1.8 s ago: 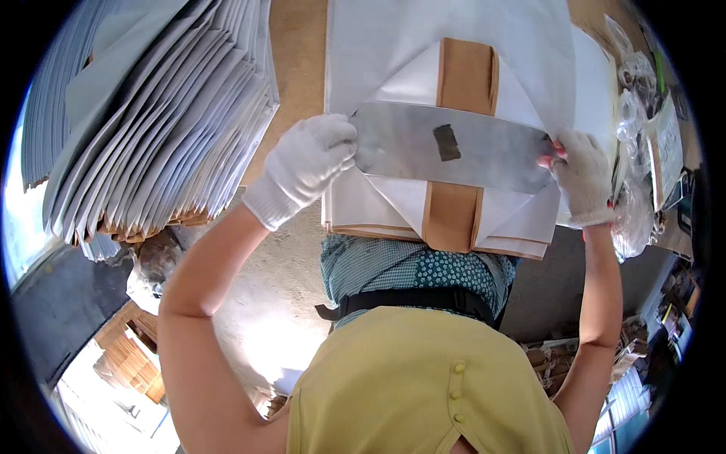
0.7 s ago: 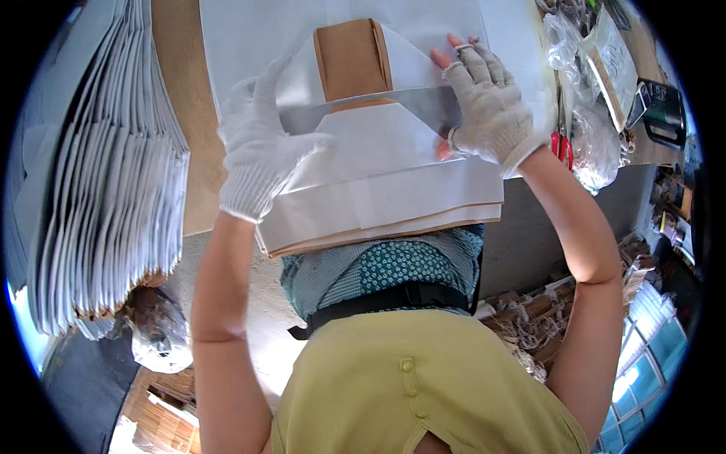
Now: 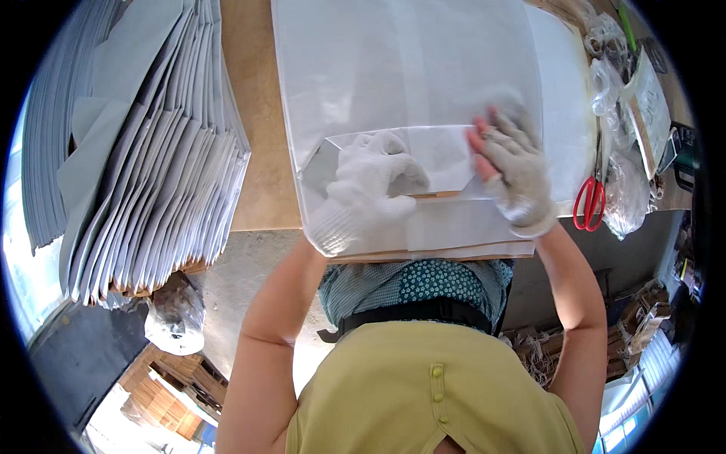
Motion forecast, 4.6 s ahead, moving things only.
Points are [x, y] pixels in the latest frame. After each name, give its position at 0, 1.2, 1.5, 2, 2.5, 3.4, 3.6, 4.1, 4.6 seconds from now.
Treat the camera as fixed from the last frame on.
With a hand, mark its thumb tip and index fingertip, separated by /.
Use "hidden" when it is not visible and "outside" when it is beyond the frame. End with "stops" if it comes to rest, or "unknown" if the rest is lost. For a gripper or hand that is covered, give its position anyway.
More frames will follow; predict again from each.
grey metal template plate with tape patch: [397, 166] [434, 116] outside [390, 39] stops
white paper sack with brown lining: [408, 91] [373, 41] [259, 26] [113, 113] [121, 109] [55, 243] stops
left hand: [401, 190]/[413, 179] [363, 128]/[355, 125] [102, 22]/[112, 22] [87, 195]/[94, 195] [102, 202]/[106, 202] [196, 228]/[157, 211] [311, 189]/[281, 162] [351, 168]/[318, 133] [351, 166]/[318, 132]
right hand: [475, 163]/[468, 132] [469, 109]/[459, 75] [457, 98]/[447, 64] [470, 75]/[459, 38] [166, 34]/[166, 16] [378, 25]/[364, 0] [427, 46]/[414, 16] [439, 59]/[420, 34] [438, 57]/[418, 34]

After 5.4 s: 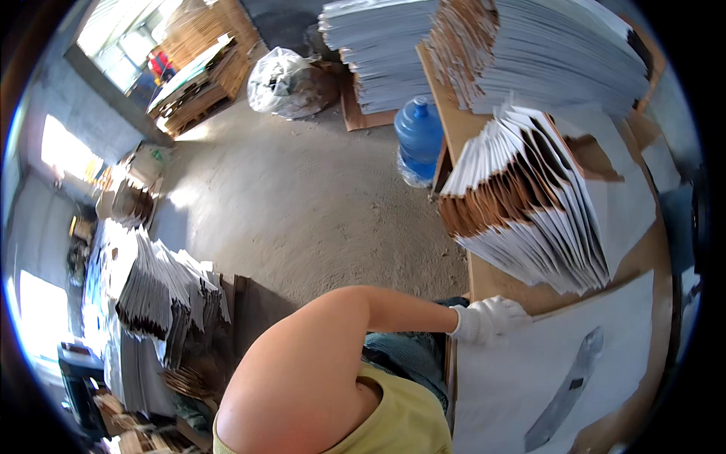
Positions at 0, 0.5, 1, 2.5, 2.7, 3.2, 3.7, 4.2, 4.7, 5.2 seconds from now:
white paper sack with brown lining: [556, 369] [575, 386] [543, 387] [610, 366] [611, 362] [605, 355] [593, 372] [611, 400] [583, 434] [559, 441]
left hand: [503, 343]/[525, 318] [513, 320]/[529, 303] [504, 313]/[520, 300] [493, 312]/[500, 317] [518, 312]/[505, 312] [522, 336]/[537, 331] [526, 359]/[535, 349] [549, 365]/[569, 369] [458, 414]/[466, 409] [488, 413]/[497, 408]
right hand: outside outside [529, 422]/[545, 418] outside outside [525, 441]/[522, 441] [526, 355]/[550, 347] [534, 440]/[551, 437] [534, 433]/[538, 431] outside

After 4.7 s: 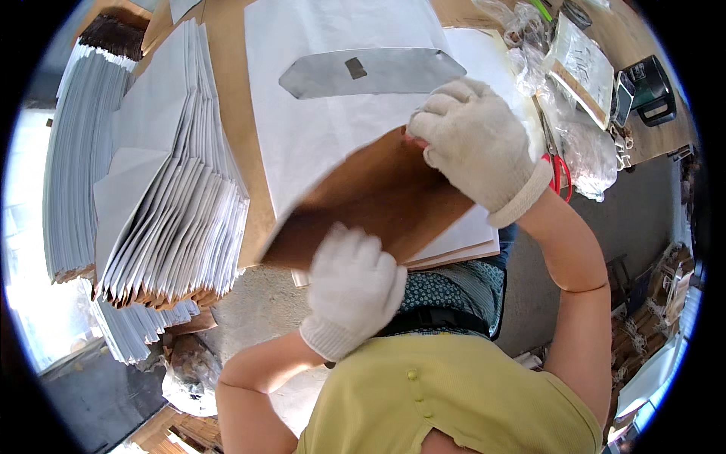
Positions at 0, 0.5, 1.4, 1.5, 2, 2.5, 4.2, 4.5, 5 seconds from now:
grey metal template plate with tape patch: [363, 72] [363, 72] [363, 72] [363, 72] [363, 72] [363, 72] [370, 68] [409, 127] [375, 194]
white paper sack with brown lining: [357, 113] [382, 115] [373, 127] [372, 122] [357, 121] [354, 131] [356, 105] [345, 115] [355, 138]
left hand: [391, 270]/[383, 264] [425, 184]/[423, 167] [396, 133]/[375, 138] [396, 133]/[378, 138] [311, 180]/[312, 160] [289, 172]/[308, 156] [359, 201]/[331, 165] [332, 228]/[310, 198] [314, 236]/[306, 223]
right hand: [426, 145]/[423, 137] [498, 164]/[491, 156] [427, 252]/[413, 226] [427, 253]/[411, 224] [387, 158]/[381, 117] [333, 214]/[330, 195] [447, 80]/[457, 58] [515, 112]/[510, 99] [477, 160]/[481, 146]

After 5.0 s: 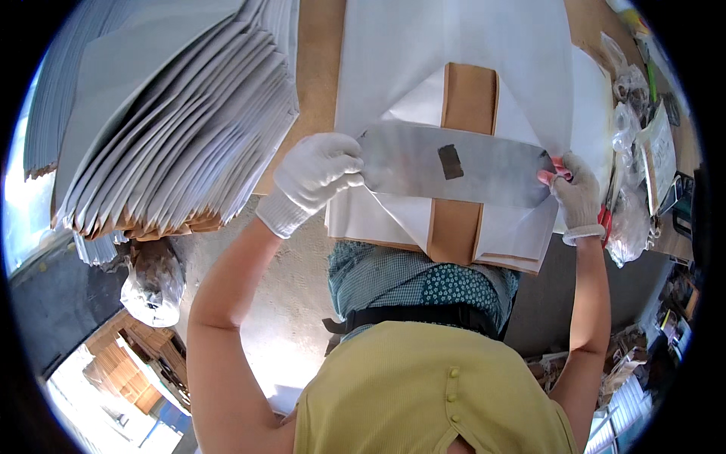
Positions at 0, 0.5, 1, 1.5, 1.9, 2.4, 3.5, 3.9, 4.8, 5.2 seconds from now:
grey metal template plate with tape patch: [453, 165] [447, 162] [447, 163] [458, 145] [446, 167] hidden [552, 52] [480, 41] stops
white paper sack with brown lining: [454, 96] [456, 115] [456, 119] [456, 95] [456, 99] [431, 71] [415, 23] [197, 8] [172, 38] [172, 38]
white paper sack with brown lining: hidden hidden hidden hidden hidden hidden [365, 260] [365, 260] [452, 87] [472, 92]
left hand: [362, 182]/[359, 165] [394, 199]/[395, 190] [413, 194]/[410, 186] [424, 146]/[421, 105] [426, 166]/[441, 158] [433, 152]/[430, 138] outside [72, 127]/[82, 123] [327, 167]/[349, 153] [347, 168]/[363, 147]
right hand: [546, 174]/[553, 163] [532, 159]/[533, 134] [520, 213]/[528, 178] [519, 180]/[528, 120] [516, 191]/[518, 155] [473, 146]/[466, 118] [598, 107]/[594, 93] [575, 147]/[583, 117] [552, 248]/[548, 232] [577, 235]/[565, 187]

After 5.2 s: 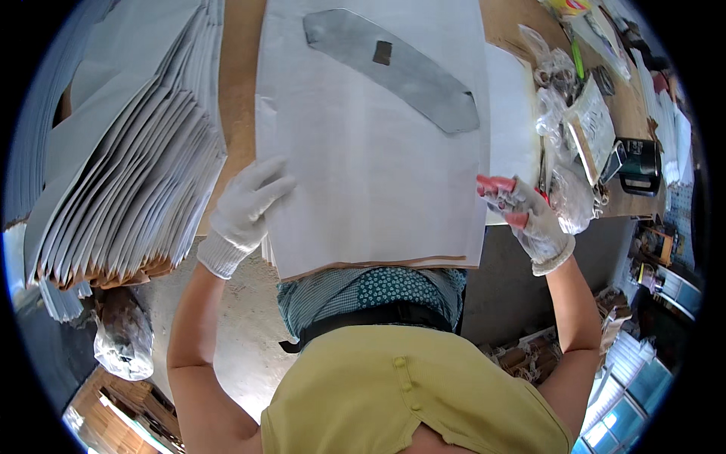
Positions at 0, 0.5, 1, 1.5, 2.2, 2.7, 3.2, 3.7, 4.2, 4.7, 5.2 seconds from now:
white paper sack with brown lining: [374, 113] [371, 115] [365, 87] [369, 78] [366, 82] [366, 83] [378, 50] [386, 42] [404, 65] [428, 88] [403, 98]
left hand: [276, 201]/[287, 179] [288, 224]/[288, 181] [286, 161]/[286, 177] [282, 141]/[274, 163] [312, 138]/[310, 123] [335, 150]/[327, 126] [333, 149]/[321, 124] [349, 169]/[346, 117] [383, 129]/[389, 76] [389, 226]/[401, 209] [424, 189]/[424, 173]
right hand: [506, 224]/[488, 181] [487, 206]/[473, 194] [513, 145]/[501, 138] [487, 136]/[485, 132] [485, 129]/[487, 126] [488, 142]/[486, 144] [384, 140]/[389, 104] [465, 135]/[471, 112] [479, 145]/[480, 134] [469, 158]/[468, 152] [484, 177]/[483, 173]

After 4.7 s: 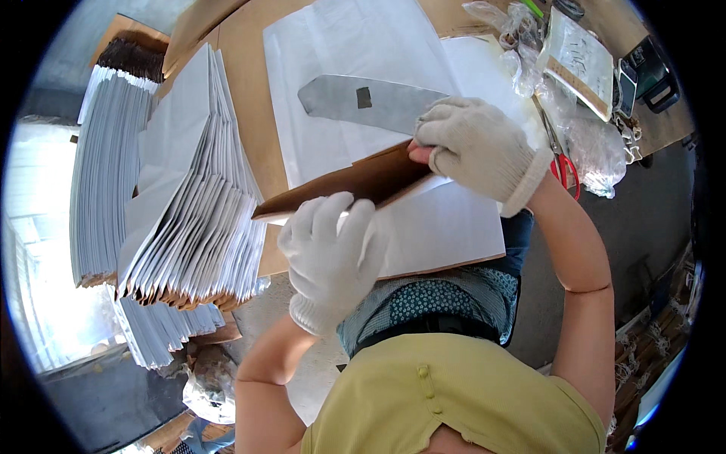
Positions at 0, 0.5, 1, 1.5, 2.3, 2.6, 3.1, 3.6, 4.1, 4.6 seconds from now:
white paper sack with brown lining: [361, 113] [385, 126] [394, 130] [383, 143] [374, 137] [363, 137] [364, 138] [358, 142] [359, 139] [360, 117]
left hand: [375, 232]/[372, 215] [436, 197]/[434, 183] [440, 228]/[443, 213] [409, 145]/[396, 157] [314, 171]/[320, 154] [274, 185]/[311, 171] [320, 193]/[326, 175] [272, 189]/[299, 172] [321, 195]/[322, 174] [314, 199]/[326, 183]
right hand: [431, 152]/[431, 148] [494, 165]/[492, 162] [465, 202]/[467, 164] [449, 220]/[450, 176] [418, 193]/[417, 147] [380, 187]/[367, 163] [352, 221]/[347, 208] [375, 235]/[353, 217] [351, 232]/[345, 216] [332, 235]/[321, 217]

